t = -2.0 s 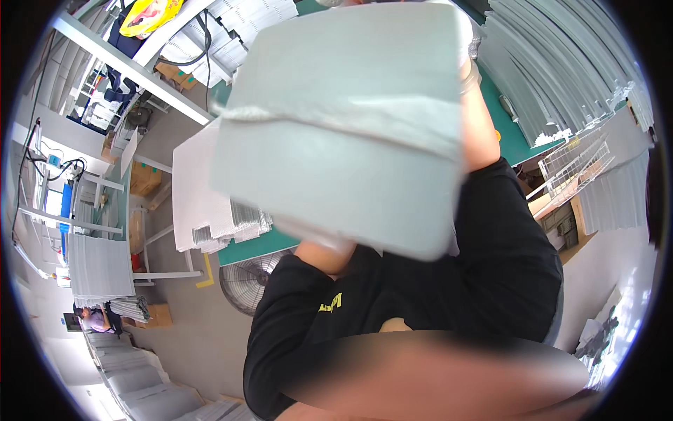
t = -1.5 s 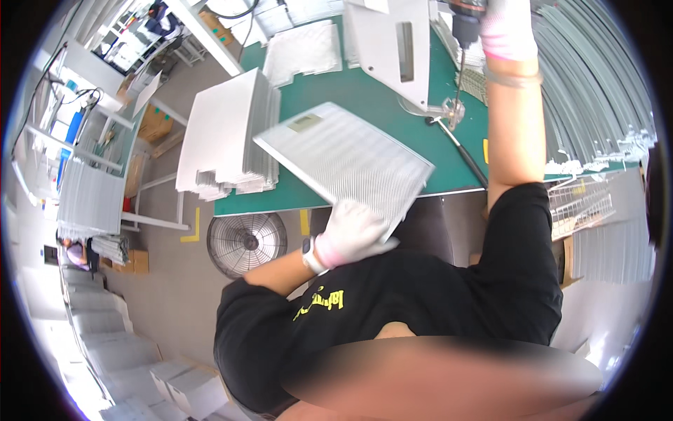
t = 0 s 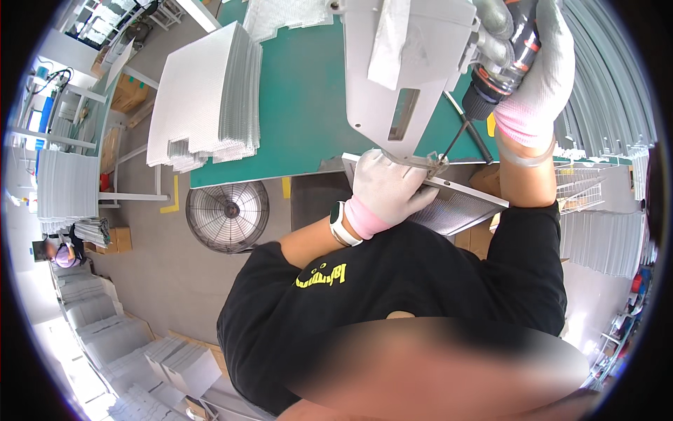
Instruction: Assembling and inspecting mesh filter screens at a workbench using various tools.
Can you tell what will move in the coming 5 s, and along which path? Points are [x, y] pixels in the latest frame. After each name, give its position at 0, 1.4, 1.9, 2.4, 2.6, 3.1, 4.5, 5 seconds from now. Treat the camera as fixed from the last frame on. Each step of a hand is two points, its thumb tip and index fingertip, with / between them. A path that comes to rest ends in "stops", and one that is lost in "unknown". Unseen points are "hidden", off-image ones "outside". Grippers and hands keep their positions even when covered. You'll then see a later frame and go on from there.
aluminum-framed mesh filter: [447, 203] [376, 156] [376, 156] [377, 157] [377, 157] [378, 155] [545, 69] hidden
power drill with gray feeder attachment: [486, 68] hidden hidden hidden hidden hidden hidden outside
black-handled mallet: [470, 128] [470, 128] [458, 92] [407, 68] [349, 110] [372, 85] hidden [470, 97]
left hand: [430, 187]/[431, 164] [353, 80]/[345, 54] [323, 222]/[328, 213] [338, 228]/[343, 219] [343, 230]/[347, 218] [343, 227]/[347, 216] [206, 137]/[187, 117] [230, 121]/[202, 116]

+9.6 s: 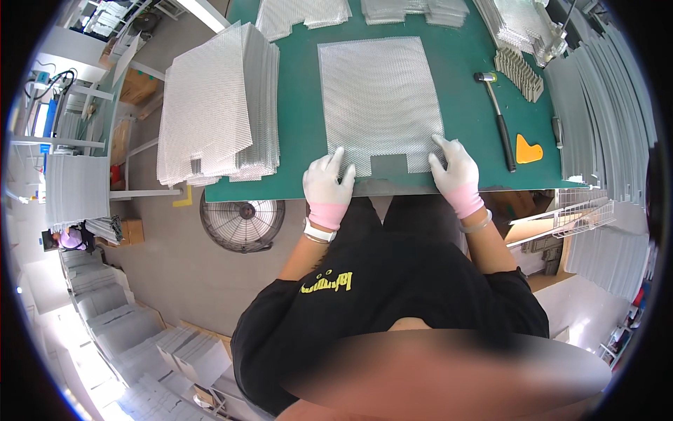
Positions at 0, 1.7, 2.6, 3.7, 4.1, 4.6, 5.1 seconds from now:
notched corrugated mesh sheet: [412, 8] outside [380, 105] [380, 102] [383, 100] [380, 101] [376, 99]
left hand: [352, 167]/[342, 149] [342, 176]/[327, 145] [352, 152]/[326, 121] [350, 147]/[331, 124] [350, 146]/[330, 124] [353, 151]/[340, 123] [348, 152]/[337, 128]
right hand: [435, 155]/[436, 137] outside [430, 145]/[436, 123] [432, 144]/[439, 119] [442, 139]/[444, 111] [435, 143]/[438, 116] [433, 142]/[438, 116]

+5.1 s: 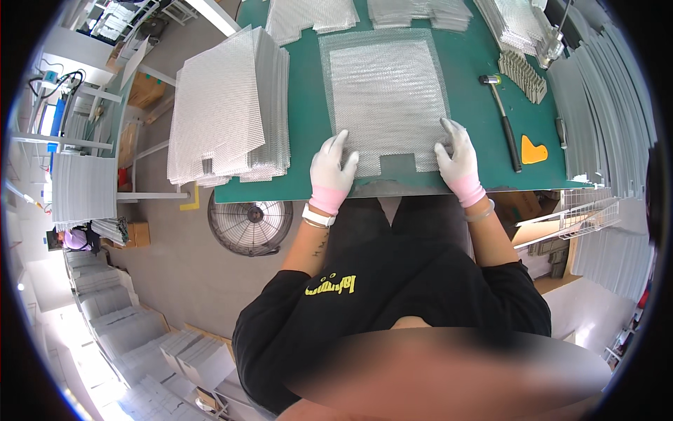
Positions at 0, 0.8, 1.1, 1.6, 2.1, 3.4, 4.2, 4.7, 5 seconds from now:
notched fine mesh sheet: [312, 16] [312, 16] [312, 16] outside outside [387, 103] stops
notched coarse mesh sheet: hidden hidden hidden outside outside hidden hidden [534, 18] [537, 18]
left hand: [357, 154]/[346, 131] [357, 151]/[347, 129] [355, 149]/[341, 118] [371, 155]/[360, 125] [368, 154]/[357, 125] [360, 149]/[341, 121] [361, 152]/[342, 123] [355, 150]/[338, 119] [335, 177]/[314, 144]
right hand: [440, 144]/[444, 119] [439, 143]/[442, 121] [443, 134]/[444, 113] [343, 11]/[351, 9] outside [443, 139]/[446, 115] [438, 143]/[442, 123] [494, 22]/[510, 26] [508, 16]/[523, 20]

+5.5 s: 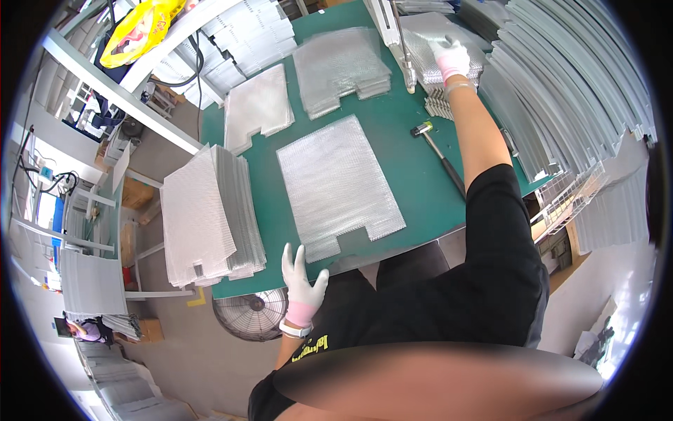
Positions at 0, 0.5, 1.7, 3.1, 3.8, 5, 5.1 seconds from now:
notched coarse mesh sheet: [442, 44] [386, 15] [284, 254] [316, 252] [302, 223] [319, 205] [319, 204]
left hand: [323, 272]/[300, 247] [329, 254]/[320, 227] [307, 276]/[278, 252] [319, 289]/[295, 260] [308, 233]/[270, 210] [330, 217]/[304, 194] [330, 217]/[304, 194]
right hand: [428, 46]/[447, 42] [429, 63]/[452, 42] [397, 229]/[400, 188] [411, 191]/[403, 192] [394, 214]/[399, 167] [387, 203]/[391, 172] [387, 203]/[392, 173]

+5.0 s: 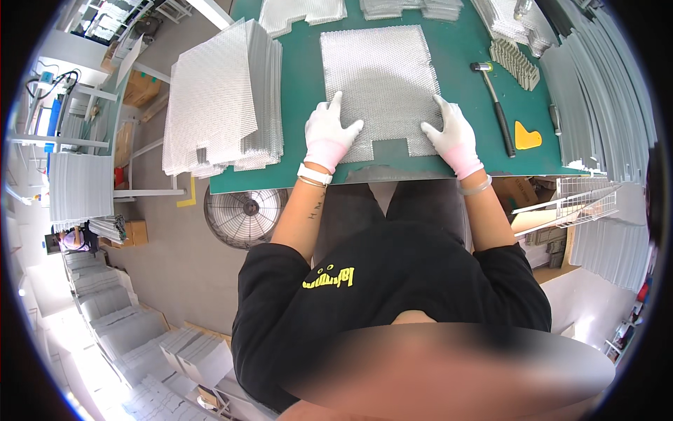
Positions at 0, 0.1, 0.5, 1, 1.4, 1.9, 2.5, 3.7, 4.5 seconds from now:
notched coarse mesh sheet: [381, 91] [381, 90] [381, 92] [380, 92] [385, 90] [384, 102] [385, 108] [401, 121] [402, 122]
small gray-green plastic latch: hidden hidden hidden hidden hidden [529, 80] [533, 85] [390, 202] [417, 195]
left hand: [360, 124]/[336, 94] [359, 124]/[336, 93] [359, 126]/[337, 96] [360, 125]/[336, 95] [359, 125]/[346, 96] [357, 144]/[347, 116] [357, 145]/[345, 119] [363, 189]/[368, 192] [387, 184]/[395, 183]
right hand: [425, 124]/[437, 95] [425, 125]/[437, 96] [425, 125]/[436, 97] [425, 123]/[435, 98] [448, 111]/[452, 94] [520, 81]/[535, 69] [530, 92]/[537, 78] [397, 210]/[404, 198] [421, 200]/[412, 190]

